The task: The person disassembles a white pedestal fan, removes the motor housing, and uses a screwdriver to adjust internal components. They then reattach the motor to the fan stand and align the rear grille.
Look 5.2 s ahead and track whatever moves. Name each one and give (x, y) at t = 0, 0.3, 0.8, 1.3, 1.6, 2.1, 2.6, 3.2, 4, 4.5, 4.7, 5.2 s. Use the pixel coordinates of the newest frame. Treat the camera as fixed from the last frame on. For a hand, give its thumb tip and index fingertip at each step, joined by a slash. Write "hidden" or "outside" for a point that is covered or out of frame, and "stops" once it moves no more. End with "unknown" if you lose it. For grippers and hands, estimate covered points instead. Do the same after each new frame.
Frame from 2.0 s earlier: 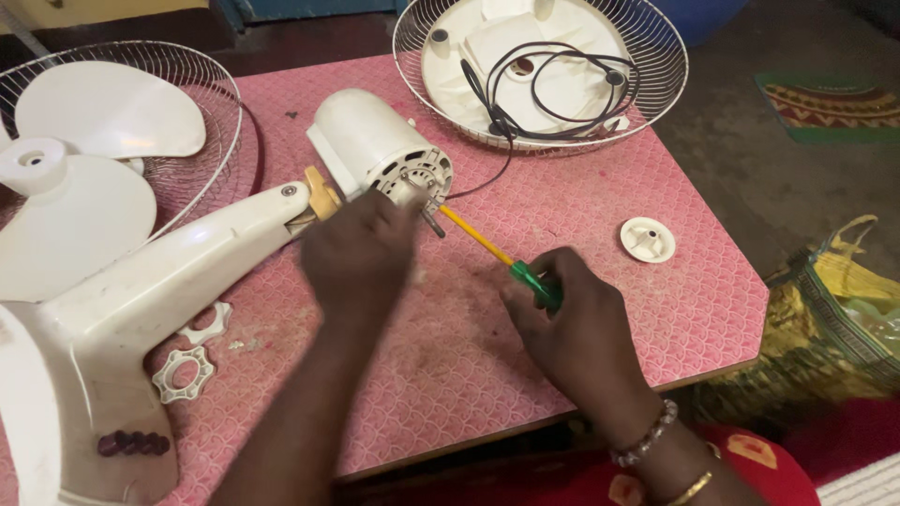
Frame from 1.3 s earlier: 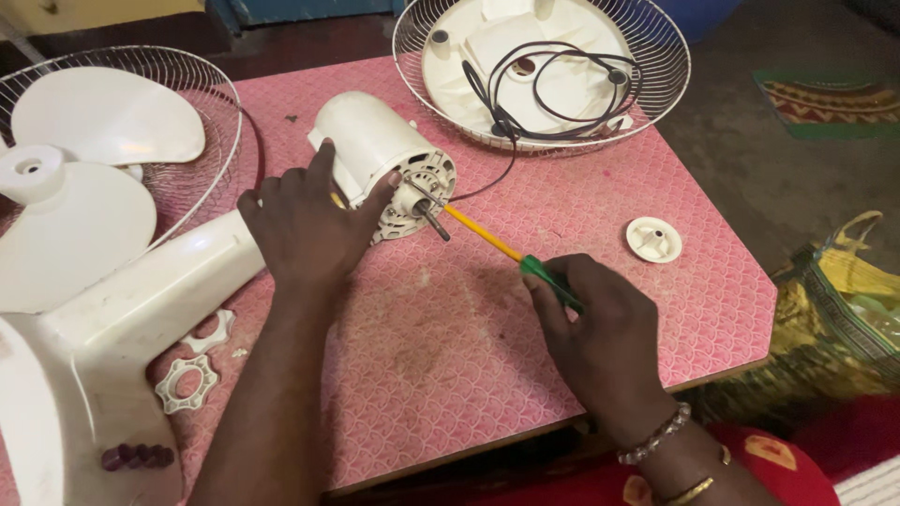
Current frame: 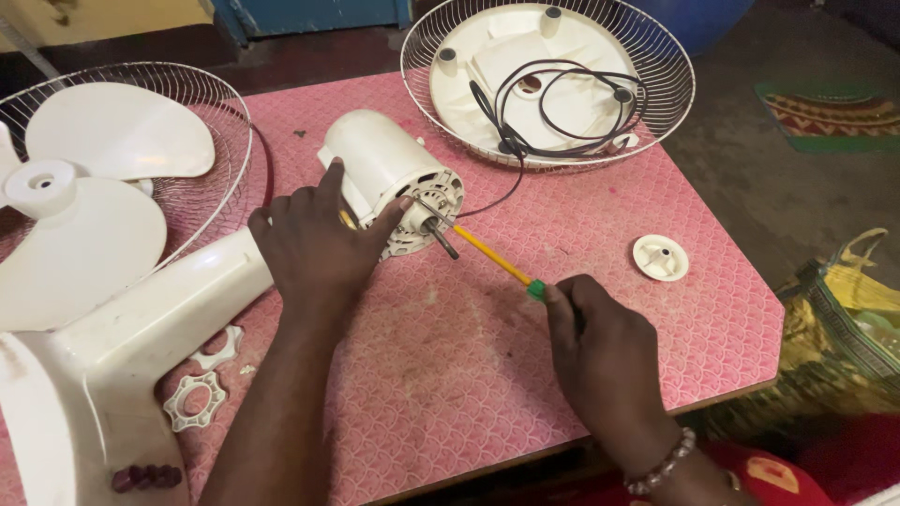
screwdriver with yellow shaft and green handle: (512, 270) (514, 266) (509, 267) (505, 269) (496, 283) (501, 273) (507, 277) (499, 276) (506, 276) (529, 276) stops
right hand: (543, 296)/(556, 302) (537, 302)/(563, 289) (533, 302)/(556, 302) (533, 306)/(549, 306) (529, 310)/(521, 339) (527, 310)/(542, 303) (545, 296)/(540, 327) (518, 312)/(532, 281) (540, 302)/(528, 294) (552, 299)/(559, 287) stops

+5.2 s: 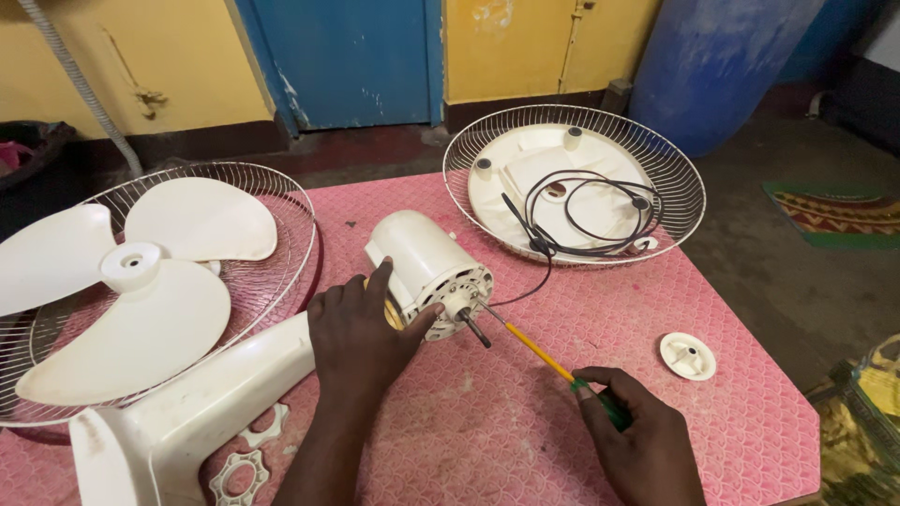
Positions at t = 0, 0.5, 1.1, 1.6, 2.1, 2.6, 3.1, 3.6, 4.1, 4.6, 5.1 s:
right hand: (578, 392)/(583, 382) (579, 388)/(585, 379) (578, 390)/(584, 380) (578, 389)/(584, 381) (571, 393)/(581, 375) (565, 403)/(577, 394) (570, 395)/(588, 396) (566, 402)/(583, 407) (569, 396)/(587, 399) stops

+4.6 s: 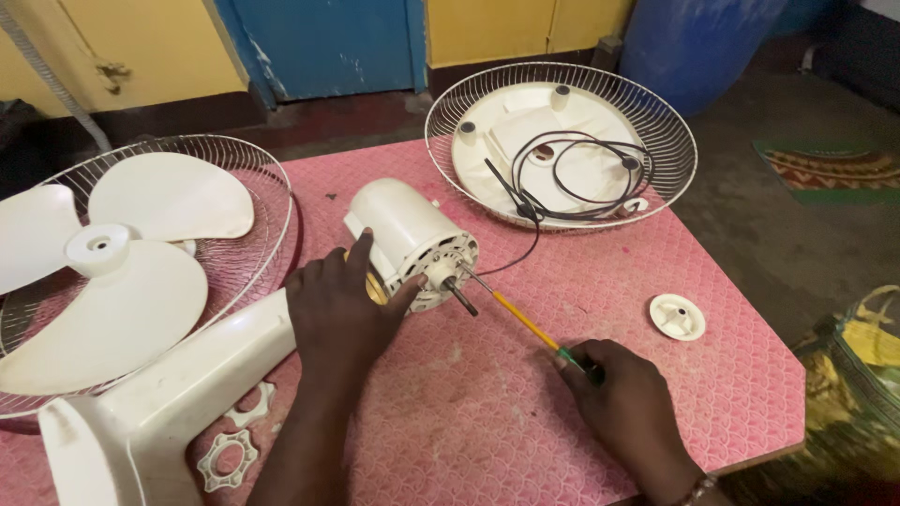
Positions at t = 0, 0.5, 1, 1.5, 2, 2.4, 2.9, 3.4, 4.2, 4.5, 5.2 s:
screwdriver with yellow shaft and green handle: (541, 335) (545, 326) (540, 330) (542, 331) (544, 323) (544, 323) (536, 325) (529, 334) (532, 329) (527, 336) (536, 316)
right hand: (557, 363)/(574, 361) (566, 353)/(580, 359) (558, 359)/(574, 361) (561, 355)/(580, 362) (564, 352)/(586, 352) (563, 354)/(586, 352) (549, 354)/(575, 356) (551, 353)/(553, 382) (550, 353)/(554, 337) (551, 355)/(545, 371) (553, 349)/(557, 319)

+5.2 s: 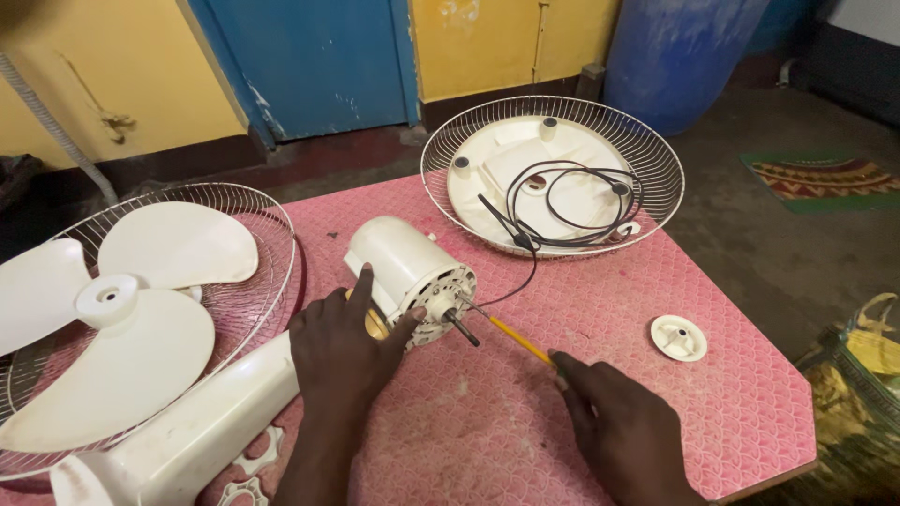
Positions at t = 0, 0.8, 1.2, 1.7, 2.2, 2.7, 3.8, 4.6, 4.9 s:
screwdriver with yellow shaft and green handle: (537, 351) (536, 363) (527, 379) (503, 382) (503, 374) (502, 376) (499, 380) (510, 367) (513, 365)
left hand: (418, 318)/(364, 271) (414, 321)/(370, 275) (410, 309)/(364, 272) (409, 301)/(359, 267) (398, 321)/(365, 268) stops
right hand: (557, 385)/(558, 354) (560, 382)/(547, 386) (549, 405)/(549, 387) (520, 404)/(524, 384) (521, 399)/(523, 377) (522, 401)/(524, 386) (517, 407)/(526, 398) (531, 397)/(550, 386) (536, 389)/(546, 384)

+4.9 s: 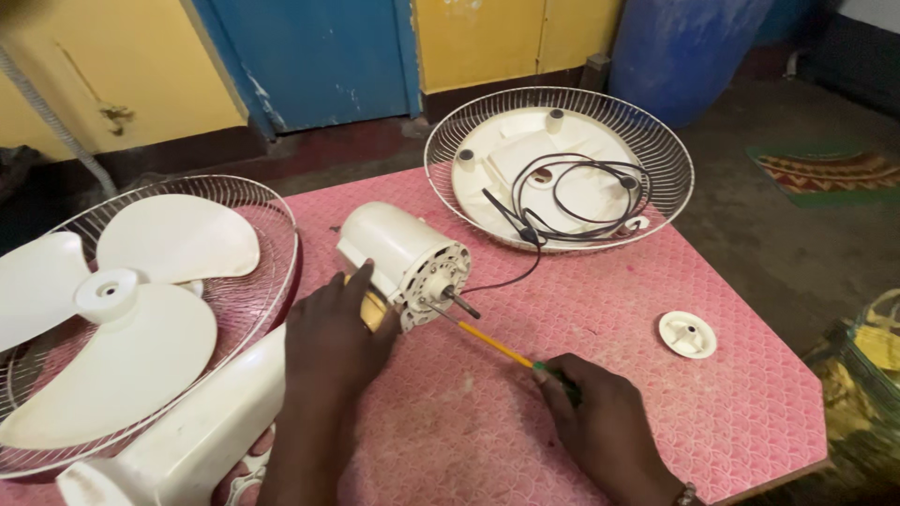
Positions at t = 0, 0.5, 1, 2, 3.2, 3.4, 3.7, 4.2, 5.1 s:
screwdriver with yellow shaft and green handle: (513, 356) (506, 363) stops
right hand: (537, 381)/(547, 375) (538, 394)/(546, 391) (524, 398)/(546, 385) (522, 398)/(549, 388) (520, 400)/(535, 394) (523, 398)/(529, 391) (519, 401)/(540, 393) (521, 402)/(543, 394) (527, 392)/(529, 397)

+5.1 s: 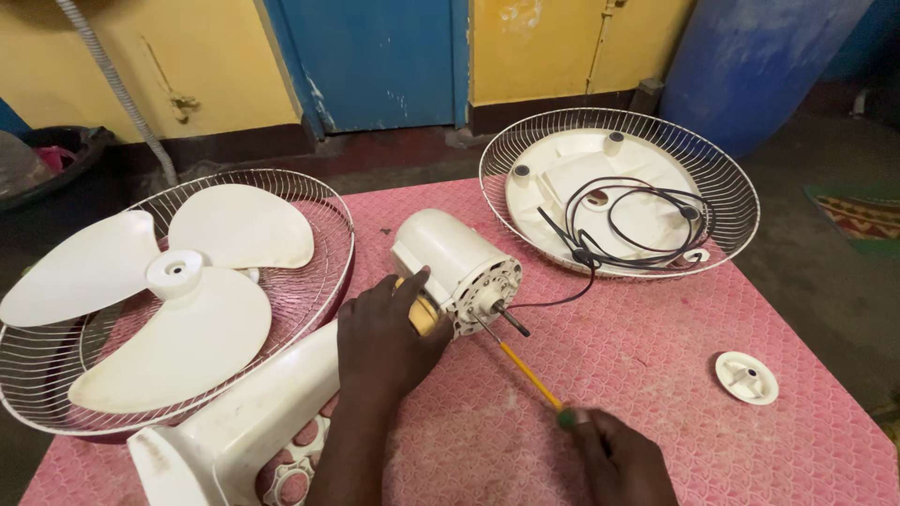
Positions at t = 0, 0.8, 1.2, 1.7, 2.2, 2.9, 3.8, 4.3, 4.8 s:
left hand: (446, 321)/(420, 271) (445, 323)/(418, 272) (445, 320)/(419, 270) (445, 320)/(419, 271) (447, 324)/(419, 270) (448, 335)/(405, 281) (449, 338)/(400, 280) (452, 335)/(398, 295) (452, 333)/(399, 291)
right hand: (570, 420)/(570, 426) (567, 432)/(588, 419) (557, 425)/(557, 428) (571, 423)/(580, 412) (558, 435)/(565, 423) (573, 426)/(570, 387) (554, 437)/(564, 421) (558, 418)/(562, 392) (566, 408)/(555, 411)

